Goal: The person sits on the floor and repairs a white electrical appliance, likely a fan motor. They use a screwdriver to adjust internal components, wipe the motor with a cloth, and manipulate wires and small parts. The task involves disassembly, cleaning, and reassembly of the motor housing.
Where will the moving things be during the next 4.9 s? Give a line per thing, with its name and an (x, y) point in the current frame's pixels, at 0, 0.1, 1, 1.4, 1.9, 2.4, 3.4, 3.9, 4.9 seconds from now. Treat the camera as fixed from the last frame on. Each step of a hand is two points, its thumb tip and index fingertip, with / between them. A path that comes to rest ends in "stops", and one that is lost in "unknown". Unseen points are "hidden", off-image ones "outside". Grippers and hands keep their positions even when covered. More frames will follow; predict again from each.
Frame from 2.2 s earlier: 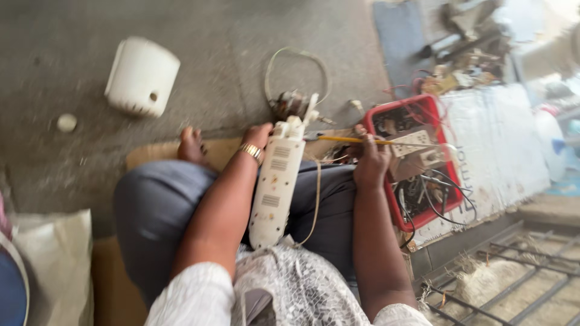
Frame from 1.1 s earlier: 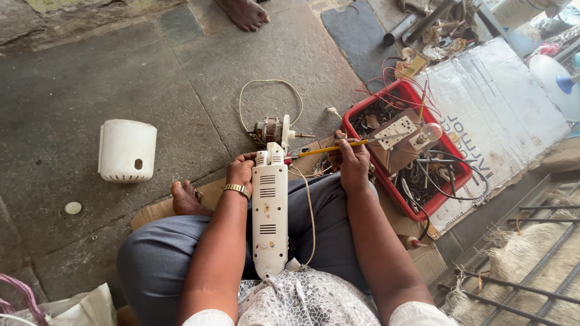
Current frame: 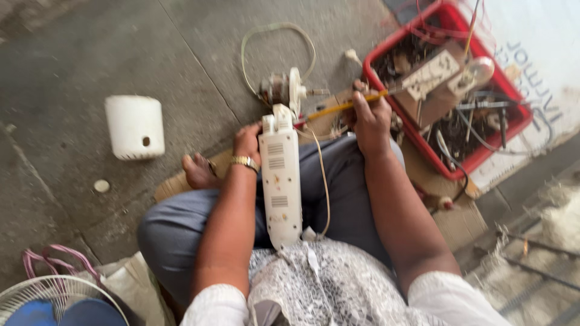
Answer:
left hand: (260, 119)/(263, 120) (261, 117)/(266, 118) (270, 112)/(270, 111) (269, 117)/(271, 109) (265, 113)/(271, 115) (264, 118)/(270, 115) (265, 109)/(272, 122) (268, 117)/(273, 111) (266, 109)/(274, 117)

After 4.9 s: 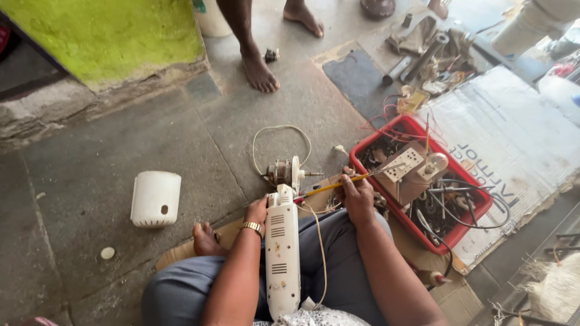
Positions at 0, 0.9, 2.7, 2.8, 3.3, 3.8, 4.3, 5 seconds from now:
white fan stand housing with motor: (282, 239) (283, 238) (293, 224) (291, 222) (293, 221) (295, 214) (290, 219) (288, 221)
long yellow screwdriver: (349, 180) (354, 184) (345, 171) (346, 168) (352, 162) (336, 165) (350, 167) (349, 170)
left hand: (268, 188)/(275, 194) (272, 187)/(277, 190) (278, 177)/(275, 183) (276, 175)/(273, 181) (283, 176)/(275, 183) (285, 176)/(272, 183) (283, 179)/(273, 182) (270, 176)/(269, 192)
right hand: (345, 176)/(343, 170) (346, 179)/(343, 185) (354, 162)/(348, 161) (356, 159)/(352, 160) (351, 167)/(354, 167) (339, 143)/(336, 150) (349, 160)/(344, 165) (348, 165)/(343, 165)

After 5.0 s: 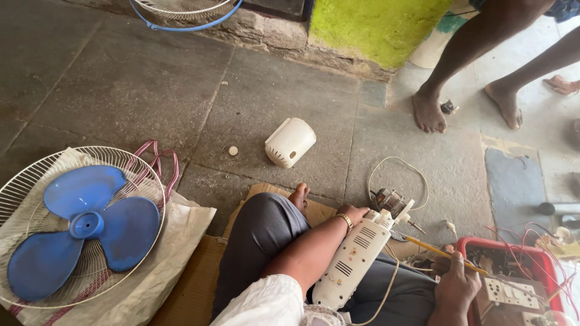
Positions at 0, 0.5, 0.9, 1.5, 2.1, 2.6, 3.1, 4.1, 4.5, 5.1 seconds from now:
white fan stand housing with motor: (361, 249) (362, 251) (356, 252) (350, 252) (344, 251) (343, 250) (347, 251) (336, 261) (337, 262) (339, 258)
long yellow screwdriver: (455, 259) (458, 261) (453, 263) (445, 261) (439, 262) (441, 263) (442, 261) (453, 273) (454, 272) (449, 270)
left hand: (379, 203)/(363, 214) (383, 205)/(377, 214) (376, 222)/(380, 222) (365, 221)/(368, 215) (373, 207)/(364, 222) (368, 209)/(365, 220) (370, 211)/(371, 219) (349, 226)/(354, 227) (347, 222)/(354, 220) (362, 216)/(349, 217)
right hand: (458, 253)/(452, 249) (459, 256)/(455, 252) (454, 254)/(449, 252) (450, 257)/(447, 250) (441, 257)/(437, 253) (439, 255)/(434, 255) (444, 256)/(436, 255) (448, 263)/(440, 263) (451, 263)/(443, 264) (446, 261)/(438, 262)

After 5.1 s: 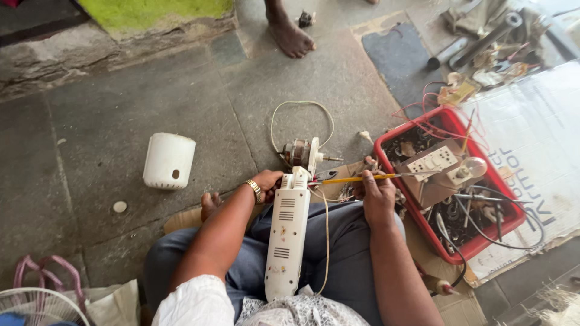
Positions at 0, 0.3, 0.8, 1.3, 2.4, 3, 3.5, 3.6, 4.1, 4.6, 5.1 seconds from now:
white fan stand housing with motor: (289, 224) (289, 222) (291, 225) (286, 227) (278, 237) (280, 236) (277, 235) (275, 235) (268, 235) (273, 234) (265, 233)
left hand: (287, 173)/(276, 183) (288, 172)/(281, 188) (287, 177)/(281, 188) (282, 178)/(291, 186) (270, 197)/(276, 197) (271, 194)/(278, 195) (266, 193)/(272, 188) (271, 193)/(273, 190) (272, 182)/(275, 192) (275, 183)/(282, 191) (265, 184)/(273, 191)
right hand: (367, 171)/(362, 176) (367, 170)/(363, 174) (368, 172)/(363, 177) (364, 174)/(360, 178) (363, 175)/(359, 180) (364, 173)/(358, 178) (358, 176)/(356, 182) (357, 176)/(354, 181) stops

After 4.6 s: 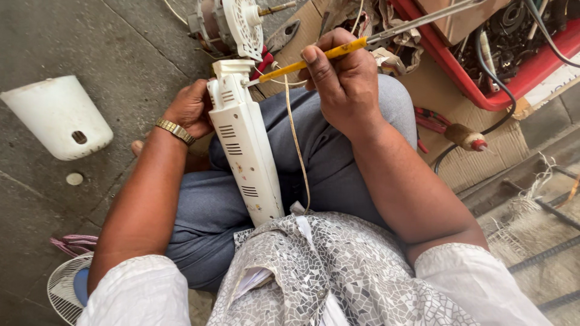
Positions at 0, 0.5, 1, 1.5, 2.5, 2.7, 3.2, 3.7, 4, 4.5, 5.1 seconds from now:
white fan stand housing with motor: (243, 145) (236, 144) (222, 146) (222, 149) (227, 150) (228, 152) (242, 146) (268, 127) (264, 129) (275, 111) (299, 98)
long yellow screwdriver: (341, 50) (324, 52) (317, 67) (326, 52) (359, 33) (336, 48) (385, 18) outside outside stops
left hand: (214, 78)/(232, 83) (204, 82)/(221, 84) (188, 90)/(209, 91) (185, 92)/(202, 90) (194, 93)/(211, 94) (193, 93)/(211, 94) (208, 88)/(226, 88) (228, 67)/(245, 70) (227, 56)/(248, 56) (230, 37)/(243, 41) (250, 25)/(253, 47)
right hand: (308, 51)/(311, 59) (299, 54)/(303, 64) (302, 64)/(307, 69) (313, 52)/(316, 57) (390, 14)/(380, 24) (326, 46)/(328, 51) (363, 17)/(366, 20) outside (235, 100)/(249, 58) (240, 68)/(246, 54) (251, 51)/(247, 38)

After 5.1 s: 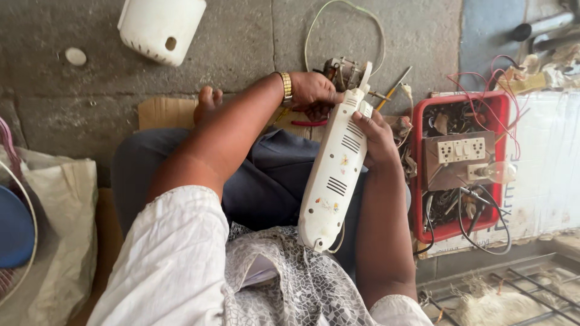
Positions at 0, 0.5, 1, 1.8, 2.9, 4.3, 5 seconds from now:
white fan stand housing with motor: (342, 158) (341, 169) (338, 166) (317, 147) (288, 161) (301, 167) (272, 164)
left hand: (342, 99)/(328, 109) (339, 109)/(334, 112) (330, 111)/(329, 104) (136, 67)/(121, 60) (108, 110)/(88, 98) (319, 159)/(295, 93) (287, 113)/(285, 106)
right hand: (357, 114)/(349, 105) (355, 121)/(350, 109) (354, 122)/(350, 110) (332, 120)/(333, 113) (296, 128)/(291, 110) (379, 126)/(386, 122) unknown

